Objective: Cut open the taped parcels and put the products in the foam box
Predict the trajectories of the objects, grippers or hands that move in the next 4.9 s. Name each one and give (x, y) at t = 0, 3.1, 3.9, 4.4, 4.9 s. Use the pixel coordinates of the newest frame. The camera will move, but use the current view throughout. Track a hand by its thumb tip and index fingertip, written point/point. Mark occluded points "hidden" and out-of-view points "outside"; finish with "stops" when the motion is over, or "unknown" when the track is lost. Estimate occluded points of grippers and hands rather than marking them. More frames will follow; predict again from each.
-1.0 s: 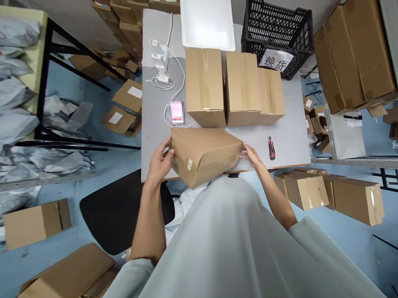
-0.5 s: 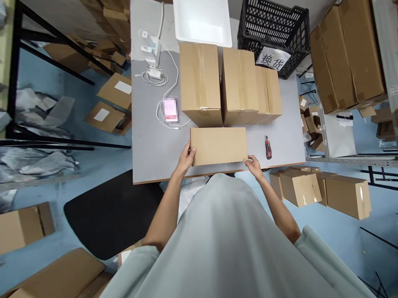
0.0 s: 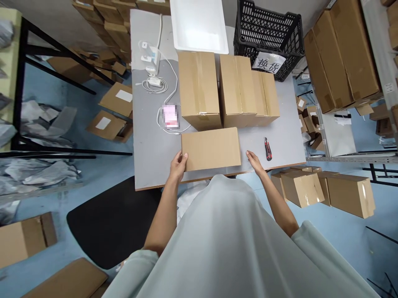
small taped cardboard parcel: (211, 149) (214, 156) (214, 156) (220, 152) (226, 148)
tall taped cardboard box: (199, 88) (200, 92) (234, 86) (234, 82) (234, 82)
tall taped cardboard box: (238, 89) (235, 92) (267, 85) stops
shorter taped cardboard box: (266, 96) (263, 97) (291, 91) stops
red and black utility knife: (268, 149) (268, 149) (268, 149) (263, 146) (214, 153)
left hand: (187, 152)/(184, 149) (195, 106)/(189, 104) (230, 106)/(219, 99) (200, 160)/(191, 149) (196, 162)/(196, 151)
right hand: (244, 151)/(242, 151) (266, 108)/(272, 110) (279, 122)/(281, 124) (261, 150)/(265, 148) (219, 157)/(216, 151)

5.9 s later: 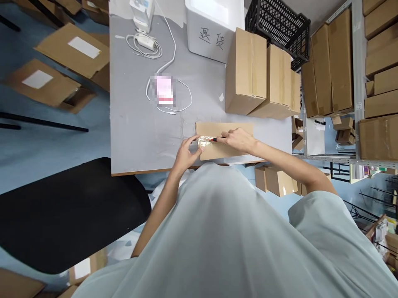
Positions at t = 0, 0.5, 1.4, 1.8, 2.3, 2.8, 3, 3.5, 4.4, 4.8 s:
small taped cardboard parcel: (224, 140) (217, 142) (209, 141) (217, 140) (239, 134) (244, 132) (245, 132) (245, 133) (240, 133) (220, 136)
red and black utility knife: (219, 139) (261, 138) (253, 144) (253, 144) (272, 135) (257, 137) (243, 144) (240, 142) (278, 134) (259, 136)
left hand: (203, 148)/(200, 137) (203, 147)/(196, 136) (241, 139)/(246, 121) (244, 137)/(249, 115) (235, 137)/(231, 113) (231, 126)/(230, 116) (230, 126)/(229, 117) (230, 125)/(229, 117) (228, 126)/(225, 116) (216, 122)/(208, 112)
right hand: (229, 139)/(218, 140) (270, 137)/(261, 138) (255, 147)/(253, 147) (255, 142)/(253, 145) (271, 139)/(272, 137) (259, 144)/(260, 134) (248, 151)/(245, 140) (246, 153)/(242, 141) (275, 141)/(276, 141) (260, 141)/(258, 144)

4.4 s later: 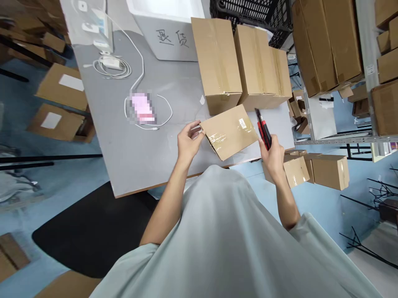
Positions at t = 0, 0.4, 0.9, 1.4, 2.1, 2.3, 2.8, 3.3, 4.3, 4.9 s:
small taped cardboard parcel: (229, 132) (212, 140) (204, 146) (199, 149) (199, 149) (198, 149) (200, 149) (196, 147) (225, 142) (225, 141)
red and black utility knife: (264, 130) (246, 135) (237, 139) (238, 142) (230, 146) (227, 140) (238, 161) (236, 142) (251, 135) (219, 147)
left hand: (205, 132)/(201, 122) (187, 133)/(180, 122) (197, 128)/(192, 115) (221, 128)/(222, 121) (220, 128)/(223, 122) (220, 128)/(224, 122) (221, 128)/(225, 121) (188, 150)/(163, 136) (200, 145)/(196, 139) (207, 156)/(202, 142)
right hand: (258, 141)/(261, 139) (243, 142)/(243, 145) (233, 146)/(235, 147) (231, 153)/(235, 149) (235, 160)/(232, 144) (233, 159)/(230, 139) (241, 173)/(241, 156) (229, 142)/(235, 146) (248, 142)/(251, 138) (220, 150)/(217, 143)

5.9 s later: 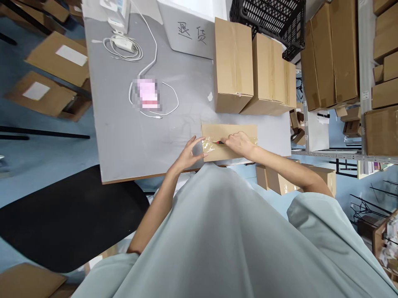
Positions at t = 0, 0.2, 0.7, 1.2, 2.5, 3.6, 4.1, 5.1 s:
red and black utility knife: (223, 142) (234, 142) (267, 141) (262, 142) (255, 130) (217, 152) (215, 149) (260, 153)
left hand: (207, 153)/(204, 138) (207, 153)/(203, 139) (206, 153)/(200, 138) (243, 142)/(235, 123) (206, 135)/(207, 127) (212, 131)/(210, 122) (210, 131)/(210, 122) (238, 137)/(243, 127)
right hand: (232, 141)/(226, 142) (244, 140)/(237, 141) (275, 142)/(269, 141) (258, 140)/(260, 144) (253, 133)/(253, 128) (219, 161)/(220, 145) (216, 164)/(216, 145) (261, 162)/(263, 149)

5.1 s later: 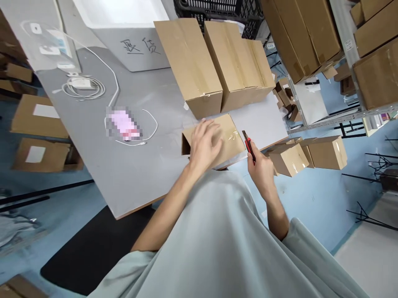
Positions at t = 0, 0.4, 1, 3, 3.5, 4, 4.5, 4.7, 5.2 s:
small taped cardboard parcel: (215, 144) (224, 134) (223, 133) (204, 139) (203, 143) (202, 145) (201, 139) stops
red and black utility knife: (249, 146) (244, 141) (240, 134) (250, 138) stops
left hand: (219, 138)/(220, 126) (231, 138)/(232, 130) (231, 137)/(232, 129) unknown
right hand: (251, 155)/(250, 140) (247, 150)/(244, 137) (243, 146)/(238, 131) (229, 130)/(229, 124) (228, 134)/(228, 125) (231, 129)/(227, 122) (221, 106)/(222, 109) (218, 103)/(221, 108) (222, 129)/(224, 132)

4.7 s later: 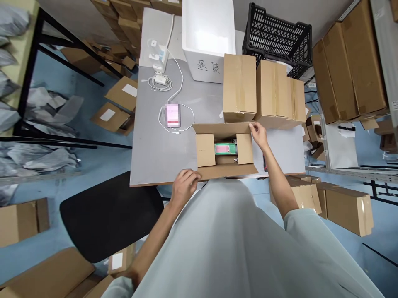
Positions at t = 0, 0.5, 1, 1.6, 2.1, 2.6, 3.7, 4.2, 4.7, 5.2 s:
green and pink product box: (226, 149) (226, 149) (226, 149) (226, 150) (224, 149) (223, 149) (222, 163) (219, 169) (219, 174) (224, 169)
left hand: (196, 177)/(200, 180) (213, 160)/(214, 160) (197, 160)/(205, 145) (213, 159)/(212, 142) (213, 156)/(215, 146) (213, 159)/(216, 146) (209, 169)/(212, 151) (206, 170)/(211, 153) (208, 175)/(213, 157) (215, 175)/(219, 156)
right hand: (249, 122)/(249, 127) (243, 145)/(244, 147) (251, 158)/(244, 151) (246, 154)/(245, 156) unknown

